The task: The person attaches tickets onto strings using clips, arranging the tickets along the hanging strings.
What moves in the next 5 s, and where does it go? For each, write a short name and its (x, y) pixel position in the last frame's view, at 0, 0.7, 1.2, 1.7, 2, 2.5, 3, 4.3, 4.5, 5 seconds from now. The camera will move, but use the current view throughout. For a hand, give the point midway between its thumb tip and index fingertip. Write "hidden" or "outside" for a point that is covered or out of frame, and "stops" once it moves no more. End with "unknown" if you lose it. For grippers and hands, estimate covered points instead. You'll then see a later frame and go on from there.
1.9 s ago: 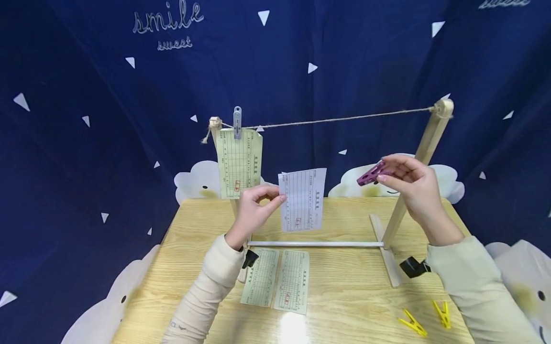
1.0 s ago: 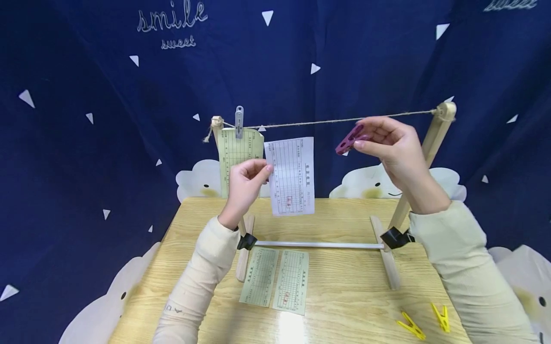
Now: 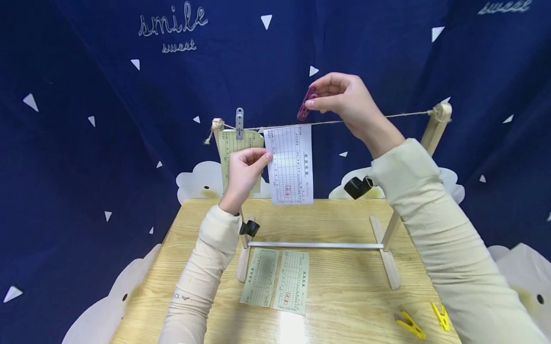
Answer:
purple clip: (307, 104) (291, 115) (287, 125) stops
left hand: (274, 154) (274, 154) (274, 153) (275, 154) (275, 154) (274, 156) (266, 164) (271, 225) (274, 230) (279, 242)
right hand: (311, 98) (292, 107) (288, 118) (288, 121) (290, 115) (321, 116) (337, 145) (370, 214) (372, 219) (380, 235)

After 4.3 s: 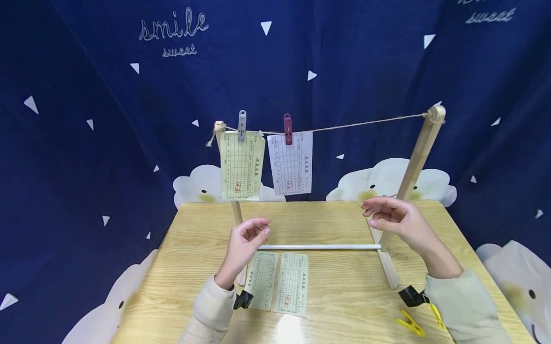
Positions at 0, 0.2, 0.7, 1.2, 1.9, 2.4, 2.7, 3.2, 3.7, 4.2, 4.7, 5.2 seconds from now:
yellow clip: (437, 316) (437, 316) (437, 316) (437, 316) (437, 316) (437, 316) (437, 316) (437, 316) (437, 316) (436, 298) (425, 292) (421, 291)
left hand: (272, 227) (275, 231) (279, 244) (280, 251) (281, 255) (279, 255) (279, 254) (282, 256) stops
right hand: (369, 213) (371, 219) (378, 234) (385, 247) (391, 270) (404, 283) (410, 291) (425, 298) (443, 305) (436, 296) (420, 288) (416, 288)

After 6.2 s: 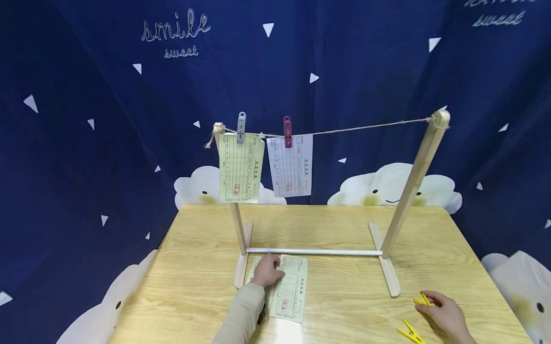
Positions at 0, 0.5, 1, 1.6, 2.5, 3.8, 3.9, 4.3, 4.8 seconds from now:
pale green paper ticket: (290, 289) (290, 286) (290, 283) (291, 282) (292, 273) (298, 253) (299, 251) (304, 244) (311, 235)
yellow clip: (423, 302) (430, 305) (432, 300) (429, 293) (429, 283) (424, 253) (423, 250) (423, 239) (419, 224)
left hand: (283, 270) (281, 266) (282, 266) (281, 264) (282, 259) (286, 239) (287, 238) (292, 231) (297, 223)
right hand: (419, 296) (424, 293) (430, 288) (426, 280) (430, 272) (425, 243) (424, 241) (422, 232) (418, 218)

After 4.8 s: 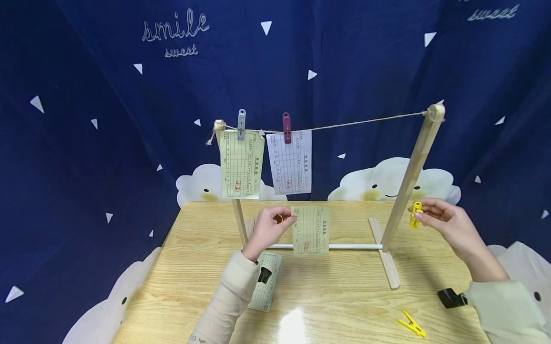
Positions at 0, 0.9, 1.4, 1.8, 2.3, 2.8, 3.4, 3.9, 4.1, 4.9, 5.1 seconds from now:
pale green paper ticket: (311, 229) (320, 220) (324, 203) (326, 195) (333, 183) (337, 170) (342, 163) (340, 164) (341, 166) (341, 162) (339, 162)
yellow clip: (416, 215) (407, 195) (405, 182) (403, 174) (403, 157) (394, 121) (360, 103) (350, 108) (346, 113) (339, 119) (338, 120)
left hand: (298, 218) (304, 204) (308, 189) (310, 179) (316, 166) (321, 155) (325, 148) (324, 149) (325, 150) (323, 147) (323, 145)
right hand: (416, 210) (407, 191) (405, 179) (403, 170) (407, 152) (397, 113) (362, 98) (353, 99) (349, 102) (340, 111) (339, 112)

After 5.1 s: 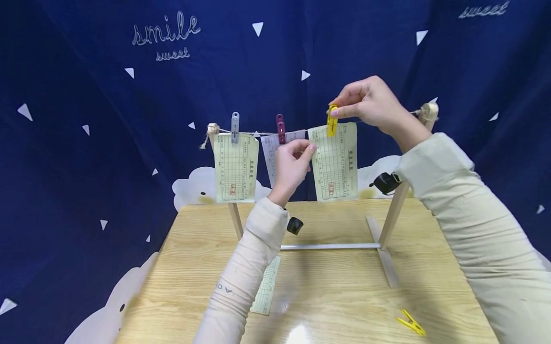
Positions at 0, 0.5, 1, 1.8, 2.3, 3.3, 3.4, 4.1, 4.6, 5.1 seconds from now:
left hand: (317, 146) (318, 148) (318, 149) (314, 163) (311, 189) (287, 225) (284, 227) (266, 245) (260, 254) (258, 258)
right hand: (332, 113) (333, 113) (364, 116) (377, 169) (380, 191) (399, 221) (400, 225) (401, 251) (402, 264) (401, 275)

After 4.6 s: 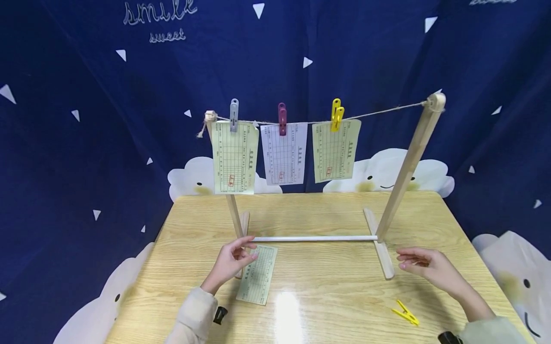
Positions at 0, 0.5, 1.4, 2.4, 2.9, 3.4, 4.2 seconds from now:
pale green paper ticket: (257, 275) (257, 275) (257, 275) (262, 287) (265, 291) (264, 295) (264, 288)
left hand: (258, 247) (256, 251) (258, 252) (260, 258) (261, 262) (259, 265) (259, 258)
right hand: (401, 258) (399, 269) (393, 298) (391, 307) (393, 306) (394, 304) (397, 297)

